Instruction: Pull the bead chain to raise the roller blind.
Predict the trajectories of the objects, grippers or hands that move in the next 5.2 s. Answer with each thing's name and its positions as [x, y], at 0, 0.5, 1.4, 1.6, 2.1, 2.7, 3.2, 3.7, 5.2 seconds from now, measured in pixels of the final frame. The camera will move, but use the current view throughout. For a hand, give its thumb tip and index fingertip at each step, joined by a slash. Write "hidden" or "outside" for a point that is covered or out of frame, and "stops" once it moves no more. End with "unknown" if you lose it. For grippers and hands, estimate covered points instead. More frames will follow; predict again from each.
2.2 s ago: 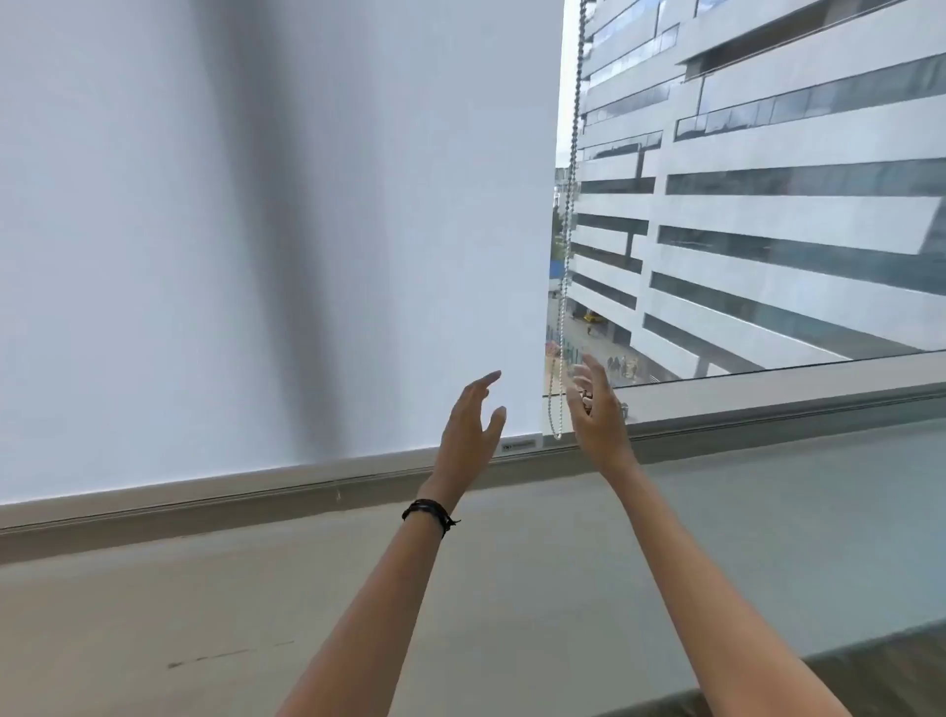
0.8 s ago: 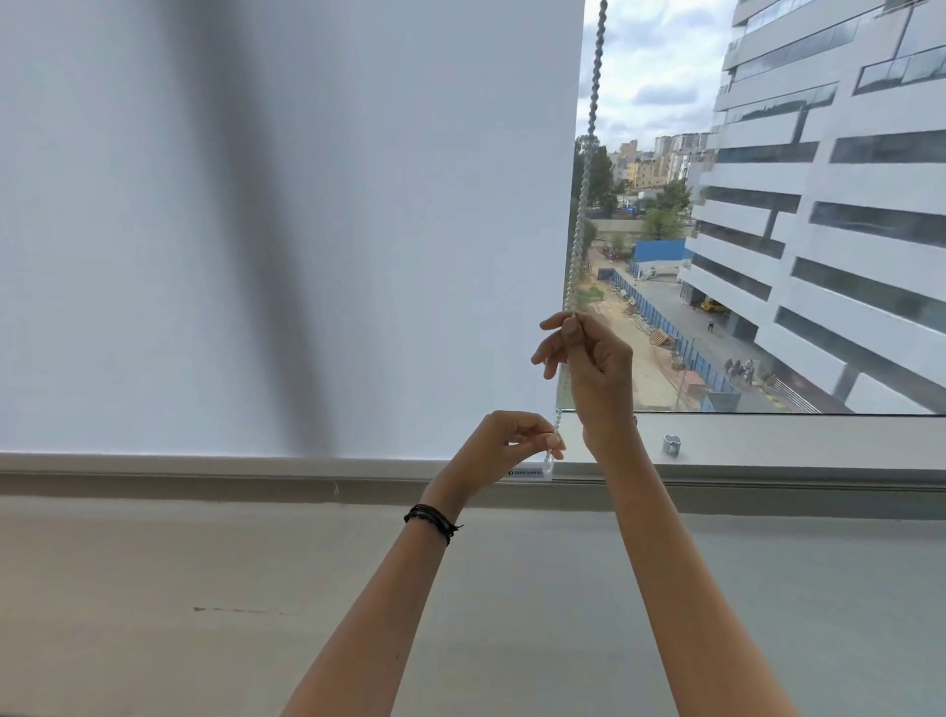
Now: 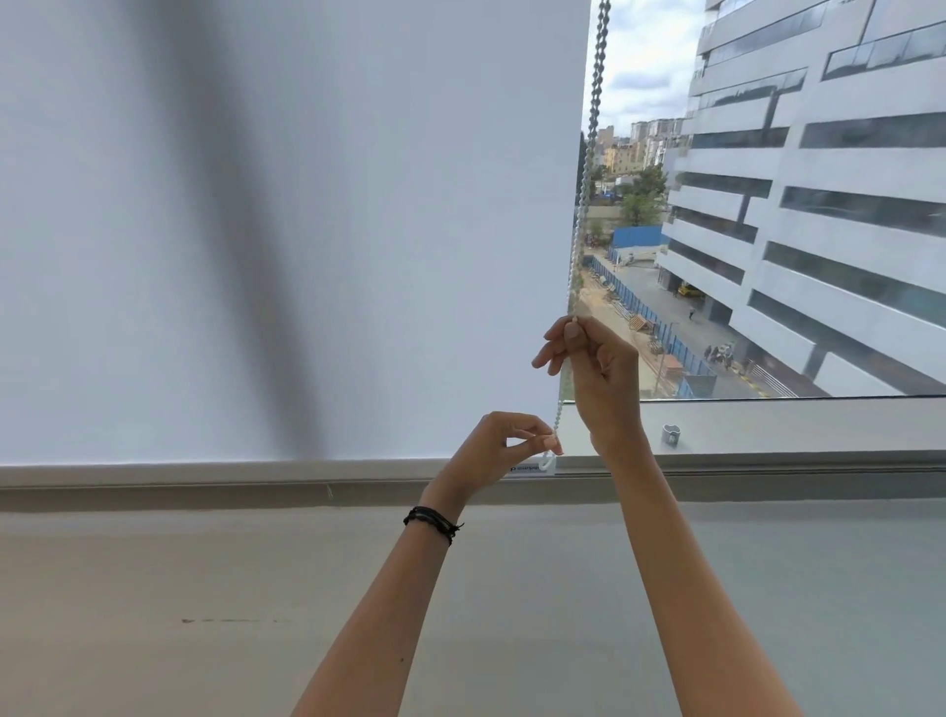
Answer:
white bead chain loop: [579, 244] [598, 236] [588, 226] [592, 231] [598, 244] [607, 249] [633, 217] [628, 252] [622, 209]
white roller blind: [287, 237] [294, 236] [299, 224] [297, 219] [302, 217] [279, 212] [270, 210] [273, 204] [270, 170]
left hand: [555, 434]/[559, 449] [545, 447]/[555, 448] [579, 270]/[603, 280] [584, 308]/[606, 319] [582, 365]/[600, 371] [588, 415]/[604, 433] [607, 424]/[625, 443] [601, 464]/[618, 484] [615, 217]/[635, 198]
right hand: [568, 324]/[543, 336] [577, 367]/[558, 378] [561, 388]/[541, 402] [565, 415]/[547, 431] [567, 456]/[550, 466] [636, 412]/[607, 381] [620, 243]/[590, 251] [613, 308]/[587, 322] [592, 374]/[570, 387]

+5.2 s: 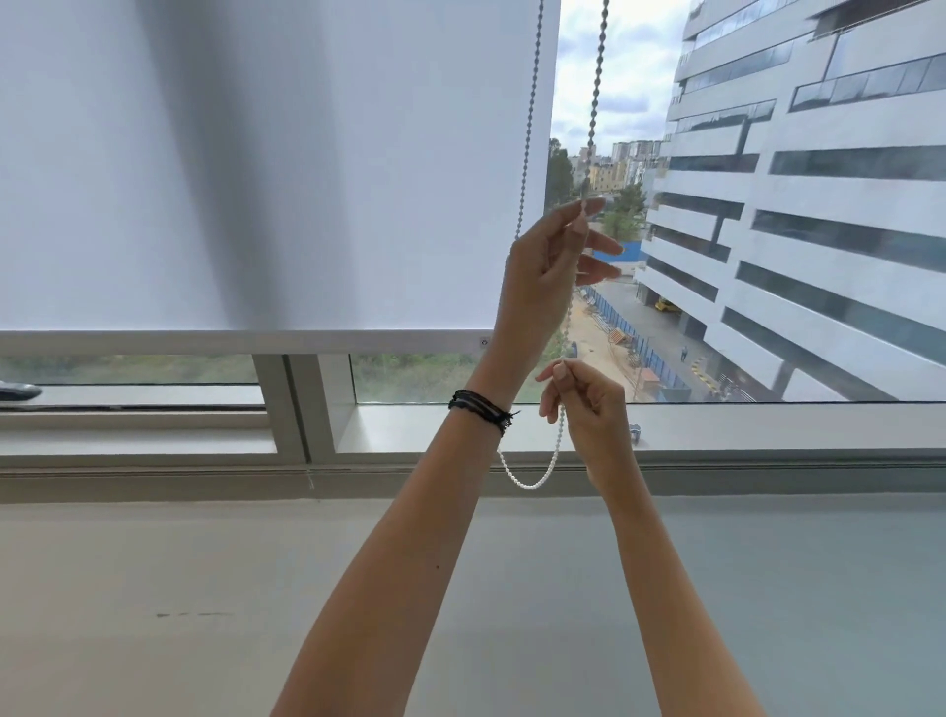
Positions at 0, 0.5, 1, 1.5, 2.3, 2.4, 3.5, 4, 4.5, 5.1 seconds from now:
white bead chain loop: [581, 222] [554, 225] [529, 241] [526, 247] [530, 269] [527, 271] [532, 279] [533, 266] [542, 270] [525, 257]
white roller blind: [273, 176] [275, 178] [270, 177] [264, 174] [286, 166] [287, 166] [273, 163] [277, 160] [288, 145] [271, 122]
left hand: [573, 229]/[591, 213] [544, 235]/[569, 234] [518, 262]/[541, 265] [512, 298]/[533, 301] [510, 378]/[528, 388] [508, 377]/[527, 386] [514, 385]/[530, 396] [513, 408]/[526, 420] [516, 445]/[524, 462] [462, 314]/[492, 325]
right hand: [555, 366]/[535, 376] [533, 363]/[512, 378] [512, 376]/[493, 393] [512, 404]/[493, 419] [500, 471]/[483, 474] [507, 451]/[486, 457] [531, 241]/[508, 254] [526, 282]/[504, 292] [527, 338]/[510, 354] [508, 357]/[493, 373]

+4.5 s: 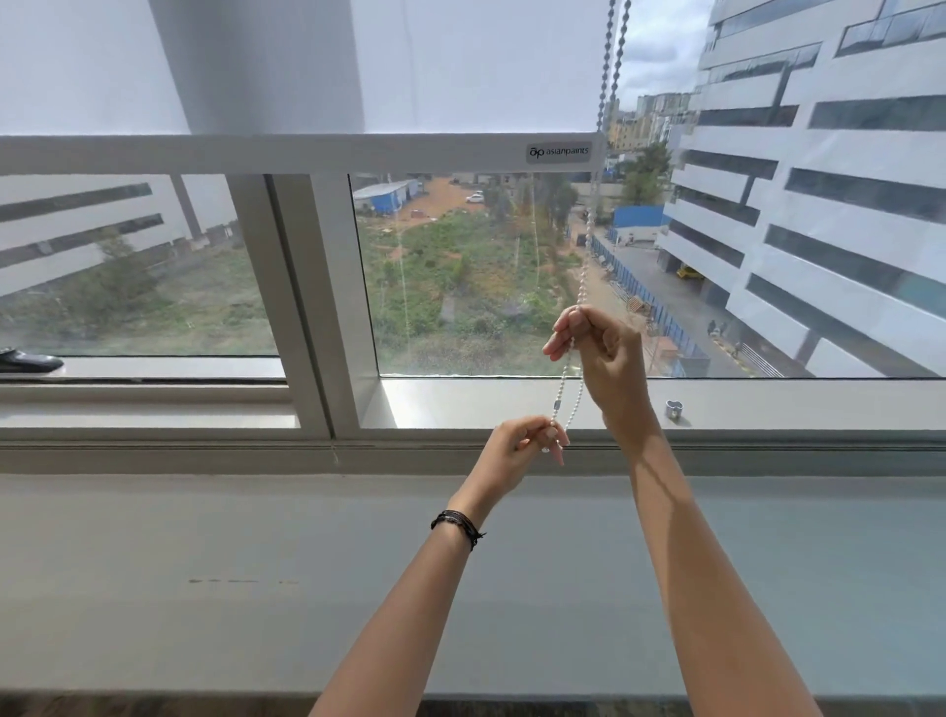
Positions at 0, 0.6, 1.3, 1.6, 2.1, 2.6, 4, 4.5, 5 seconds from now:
white bead chain loop: [590, 237] [573, 221] [546, 244] [551, 245] [564, 220] [560, 226] [571, 148] [580, 136] [586, 112]
white roller blind: [306, 87] [286, 59] [286, 59] [287, 50] [300, 21] outside outside outside outside
left hand: [553, 428]/[562, 446] [500, 287]/[532, 299] [551, 134]/[568, 174] [551, 155]/[571, 191] [549, 261]/[561, 292] [535, 328]/[545, 358] [538, 369]/[533, 400] [511, 203]/[525, 203] [573, 125]/[591, 119]
right hand: [573, 313]/[553, 332] [550, 335]/[534, 352] [529, 337]/[511, 357] [534, 344]/[517, 364] [543, 416]/[523, 420] [546, 434]/[526, 431] [563, 240]/[542, 257] [564, 273]/[546, 288] [565, 275]/[546, 288]

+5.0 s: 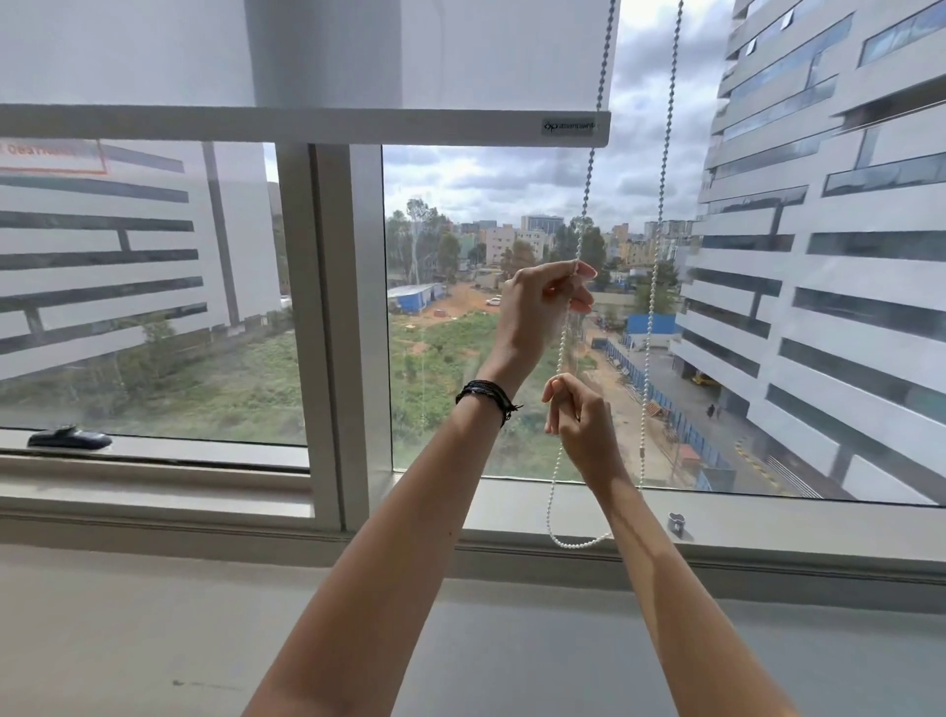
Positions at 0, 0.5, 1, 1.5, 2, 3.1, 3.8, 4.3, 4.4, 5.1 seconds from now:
white bead chain loop: [575, 269] [590, 276] [593, 258] [585, 235] [577, 239] [593, 214] [591, 218] [578, 216] stops
white roller blind: [307, 71] [336, 35] [317, 14] outside outside outside outside outside outside outside
left hand: [565, 280]/[579, 275] [568, 377]/[579, 378] [569, 394]/[578, 395] [563, 386]/[571, 392] [557, 396]/[563, 404] [593, 177]/[612, 190] [580, 268]/[597, 282] [561, 333]/[572, 350] [558, 340]/[571, 357] [556, 330]/[566, 347]
right hand: [562, 390]/[546, 400] [563, 469]/[548, 477] [604, 427]/[580, 411] [575, 285]/[559, 276] [567, 292]/[551, 303] [578, 305]/[563, 330] [563, 379]/[551, 394] [550, 426]/[536, 442] [547, 430]/[532, 445] [574, 262]/[563, 232]

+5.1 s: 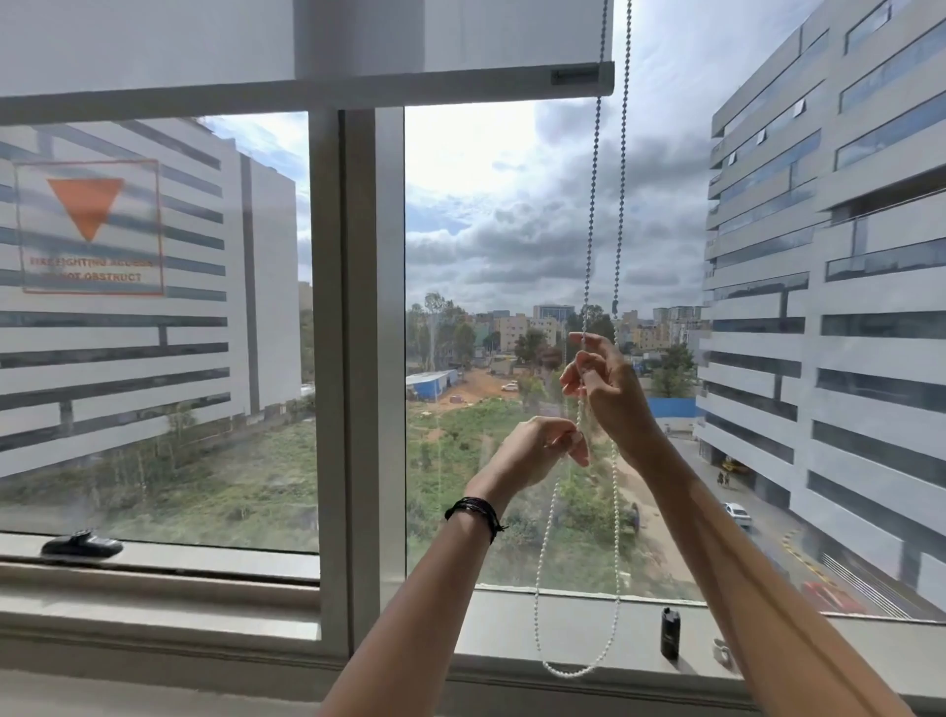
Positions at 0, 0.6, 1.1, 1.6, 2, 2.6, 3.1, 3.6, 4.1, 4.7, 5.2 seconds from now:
white bead chain loop: [585, 325] [565, 272] [565, 274] [565, 302] [571, 328] [569, 326] [579, 326] [580, 300] [593, 256] [592, 259] [587, 299]
white roller blind: [307, 55] [310, 38] [303, 21] [308, 8] [322, 19] hidden hidden outside outside outside hidden
left hand: [570, 433]/[581, 450] [555, 282]/[584, 287] [567, 285]/[592, 315] [571, 364]/[588, 395] [572, 402]/[588, 432] [560, 479]/[575, 506] [572, 499]/[582, 534] [575, 503]/[586, 532] [555, 337]/[577, 337] [575, 327]/[593, 337] [569, 385]/[586, 397]
right hand: [583, 368]/[570, 340] [555, 357]/[548, 371] [552, 368]/[544, 387] [555, 435]/[554, 457] [559, 468]/[550, 486] [554, 546]/[542, 555] [588, 524]/[570, 519] [569, 407]/[545, 398] [581, 398]/[562, 412] [573, 398]/[558, 415] [571, 455]/[556, 470]

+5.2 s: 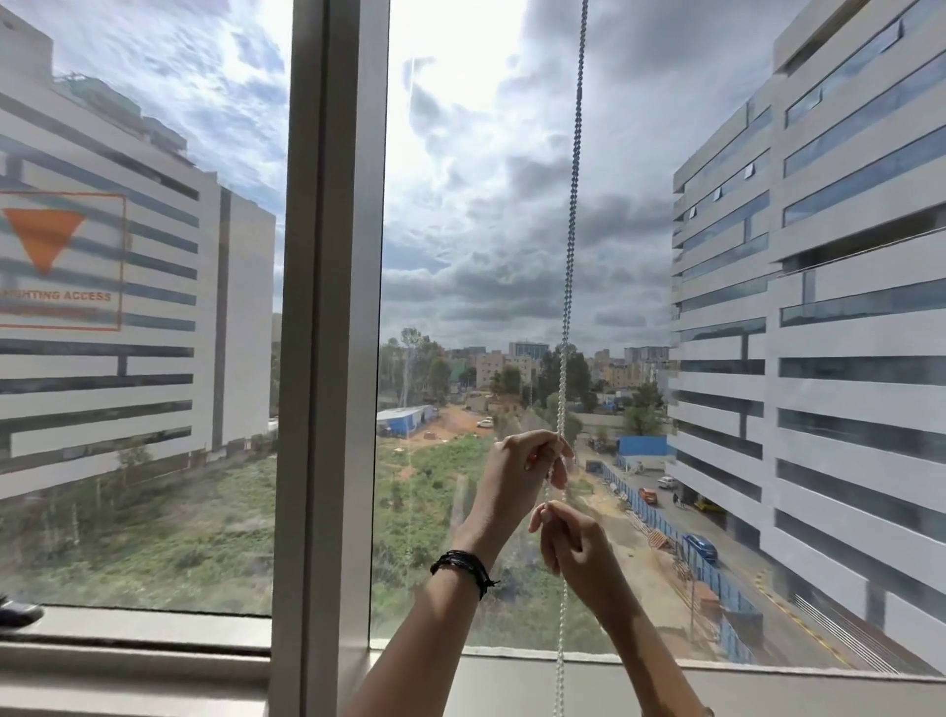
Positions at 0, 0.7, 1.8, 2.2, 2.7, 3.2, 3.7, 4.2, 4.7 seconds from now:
white bead chain loop: [565, 355] [556, 385] [557, 422] [558, 437] [562, 459] [569, 490] [573, 502] [586, 513] [592, 525]
left hand: [548, 443]/[564, 455] [544, 540]/[556, 555] [543, 625]/[555, 648] [540, 682]/[549, 714] outside outside outside outside outside
right hand: [550, 516]/[534, 533] [554, 627]/[532, 633] [556, 582]/[530, 572] [554, 630]/[526, 625] [548, 708]/[519, 704] [548, 709]/outside outside outside outside

